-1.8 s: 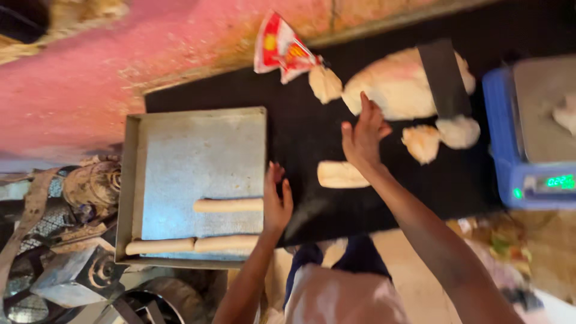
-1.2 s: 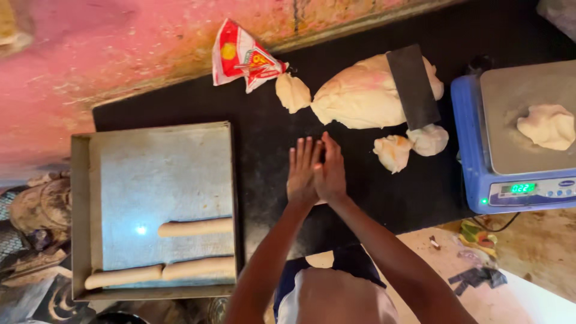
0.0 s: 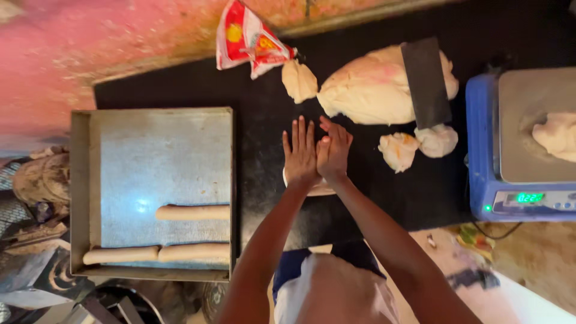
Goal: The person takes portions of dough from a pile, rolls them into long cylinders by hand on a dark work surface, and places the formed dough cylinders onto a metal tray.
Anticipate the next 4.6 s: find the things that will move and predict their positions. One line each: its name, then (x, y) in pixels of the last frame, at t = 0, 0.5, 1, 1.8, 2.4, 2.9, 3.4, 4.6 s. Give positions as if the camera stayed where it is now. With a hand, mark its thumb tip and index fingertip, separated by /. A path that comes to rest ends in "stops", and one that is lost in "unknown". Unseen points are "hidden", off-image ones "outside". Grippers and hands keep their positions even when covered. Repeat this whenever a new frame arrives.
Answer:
dough piece shaped into a cylinder: (311, 181) (312, 197) (310, 197) (307, 189) (316, 189) (309, 189) (304, 170) (299, 167)
left hand: (319, 162)/(311, 126) (312, 230)/(314, 209) (313, 216)/(309, 193) (315, 219)/(308, 187) (306, 214)/(305, 193) (313, 201)/(312, 177) (310, 161)/(308, 134) (311, 155)/(308, 130)
right hand: (324, 139)/(322, 122) (308, 244)/(323, 209) (306, 236)/(320, 202) (306, 194)/(316, 172) (280, 182)/(291, 148) (303, 218)/(320, 180) (293, 173)/(314, 133) (282, 193)/(282, 142)

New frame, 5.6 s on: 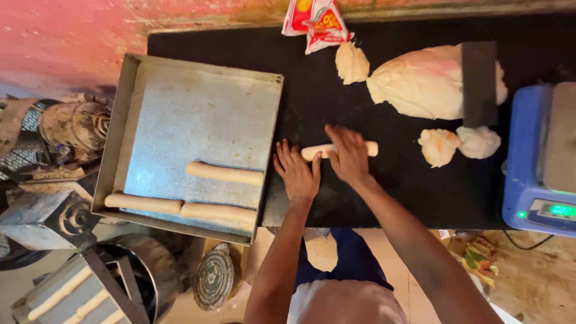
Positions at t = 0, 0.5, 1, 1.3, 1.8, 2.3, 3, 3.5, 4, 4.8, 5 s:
dough piece shaped into a cylinder: (339, 150) (339, 180) (338, 148) (340, 163) (333, 147) (334, 162) (332, 150) (331, 158) (327, 128) (330, 130) (332, 145)
left hand: (318, 154)/(294, 145) (323, 175)/(305, 164) (337, 129)/(331, 111) (345, 166)/(337, 143) (348, 151)/(328, 110) (353, 226)/(330, 167) (356, 196)/(324, 146) (346, 211)/(322, 163) (340, 148)/(313, 110) (342, 170)/(320, 128) (355, 190)/(330, 150)
right hand: (326, 148)/(329, 126) (356, 191)/(354, 172) (319, 151)/(319, 108) (333, 191)/(350, 142) (323, 143)/(340, 103) (327, 190)/(339, 154) (329, 171)/(330, 144) (341, 188)/(341, 161) (330, 129)/(325, 103) (336, 147)/(330, 121) (337, 174)/(334, 149)

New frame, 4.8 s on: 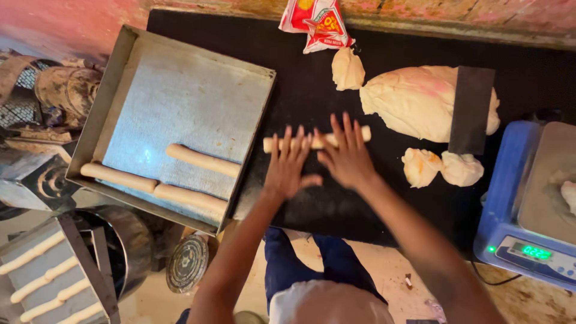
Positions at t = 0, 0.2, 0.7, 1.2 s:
dough piece shaped into a cylinder: (317, 140) (317, 156) (311, 159) (306, 159)
left hand: (322, 182)/(307, 137) (332, 203)/(314, 160) (299, 191)/(286, 157) (273, 166)/(257, 150)
right hand: (319, 158)/(317, 131) (318, 184)/(318, 160) (329, 194)/(331, 166) (354, 163)/(359, 148)

